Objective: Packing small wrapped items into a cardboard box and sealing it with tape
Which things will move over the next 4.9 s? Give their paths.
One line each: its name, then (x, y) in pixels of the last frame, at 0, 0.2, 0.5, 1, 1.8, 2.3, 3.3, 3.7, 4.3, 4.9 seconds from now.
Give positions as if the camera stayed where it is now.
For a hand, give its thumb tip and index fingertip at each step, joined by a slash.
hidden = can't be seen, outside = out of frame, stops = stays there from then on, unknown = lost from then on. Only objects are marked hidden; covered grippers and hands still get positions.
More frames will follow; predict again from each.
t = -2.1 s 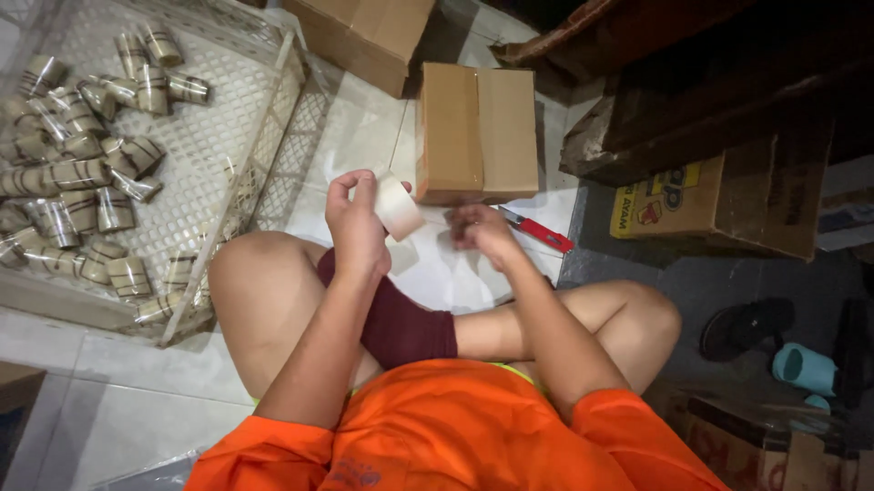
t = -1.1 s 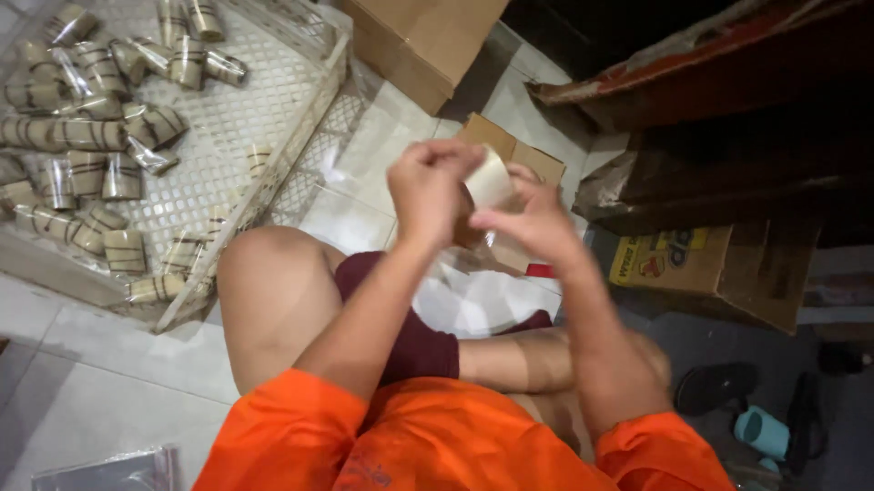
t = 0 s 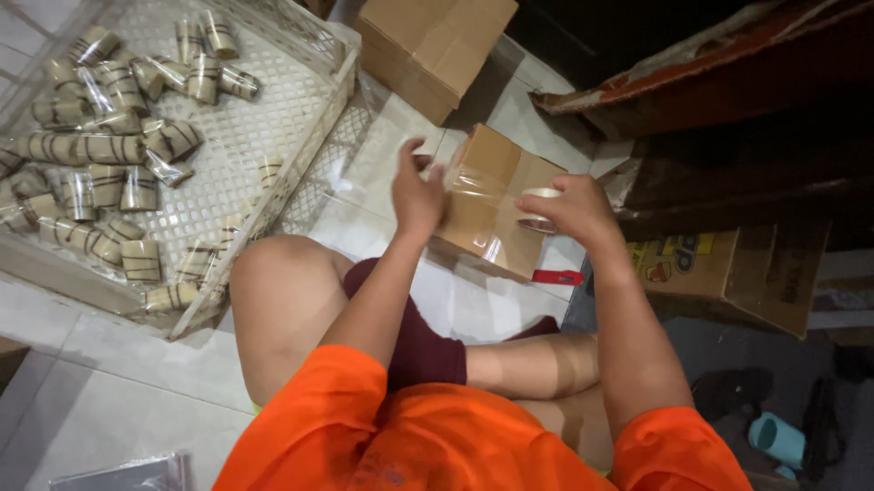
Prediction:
roll of clear tape: (541, 210) (538, 214) (542, 210) (509, 219) (498, 288) (480, 269) (470, 286) (472, 285) (469, 285) (473, 311)
small cardboard box: (494, 202) (503, 207) (498, 197) (485, 184) (499, 189) (496, 186) (473, 174) stops
red utility knife: (553, 277) (553, 277) (553, 277) (553, 277) (553, 277) (553, 277) (553, 277) (547, 272) (572, 298) (572, 298)
left hand: (450, 173)/(423, 143) (459, 155)/(425, 154) (540, 272)/(542, 254) (474, 265)/(467, 208) (477, 263)/(465, 175) (472, 261)/(471, 168) (469, 254)/(464, 251) (466, 253)/(465, 253) (460, 255)/(458, 257) (481, 291)/(472, 279)
right hand: (503, 206)/(531, 211) (517, 209)/(544, 214) (521, 201)/(551, 211) (510, 199)/(513, 213) (495, 265)/(495, 275) (480, 244)/(485, 254) (510, 272)/(519, 252) (525, 269)/(519, 258) (492, 260)/(486, 244) (494, 274)/(490, 260)

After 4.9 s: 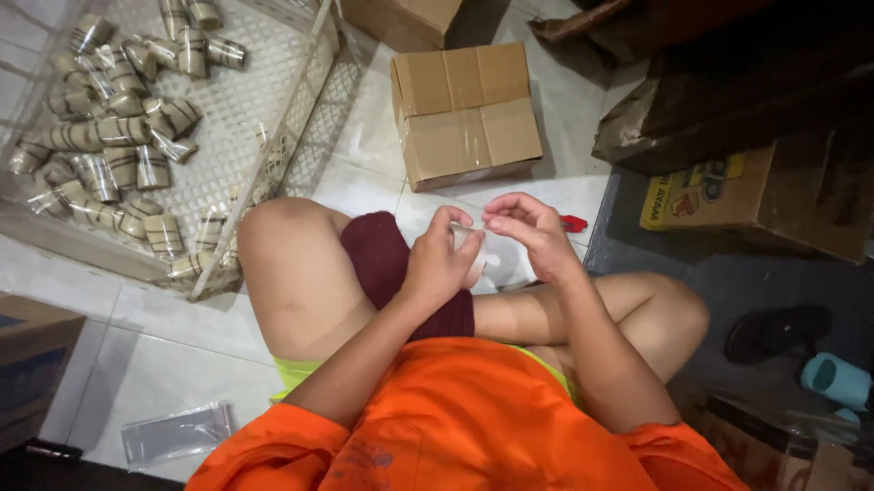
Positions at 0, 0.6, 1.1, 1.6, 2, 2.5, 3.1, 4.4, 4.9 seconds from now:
roll of clear tape: (468, 256) (450, 270) (417, 278) (159, 379) stops
small cardboard box: (466, 116) (466, 116) (466, 116) (466, 116) (466, 116) (465, 110) (461, 112) hidden (470, 140)
black marker pen: (53, 450) (53, 450) (53, 450) (53, 450) (53, 450) (53, 450) (53, 450) (53, 450) (173, 390)
left hand: (477, 236)/(468, 225) (472, 275)/(460, 252) (445, 297)/(426, 248) (198, 366)/(127, 349) (267, 213)/(221, 190) (447, 105)/(404, 112) (418, 92)/(410, 116) (87, 366)/(80, 375) unknown
right hand: (491, 218)/(488, 205) (486, 251)/(482, 242) (450, 267)/(459, 242) (574, 231)/(577, 214) (478, 119)/(540, 77) (462, 106)/(521, 76) (442, 41)/(494, 40) unknown

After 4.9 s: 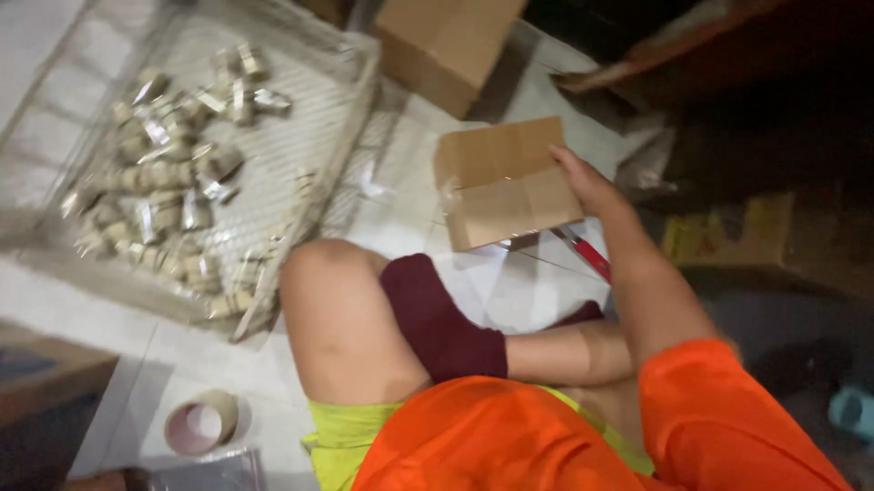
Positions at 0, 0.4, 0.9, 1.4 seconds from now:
red utility knife: (584, 251) (583, 240) (516, 304) (471, 286)
black marker pen: (212, 424) (331, 374) (493, 305) (508, 279)
right hand: (547, 146)/(537, 166) (581, 266)/(593, 239) (516, 289)/(515, 272) (491, 282)/(477, 275)

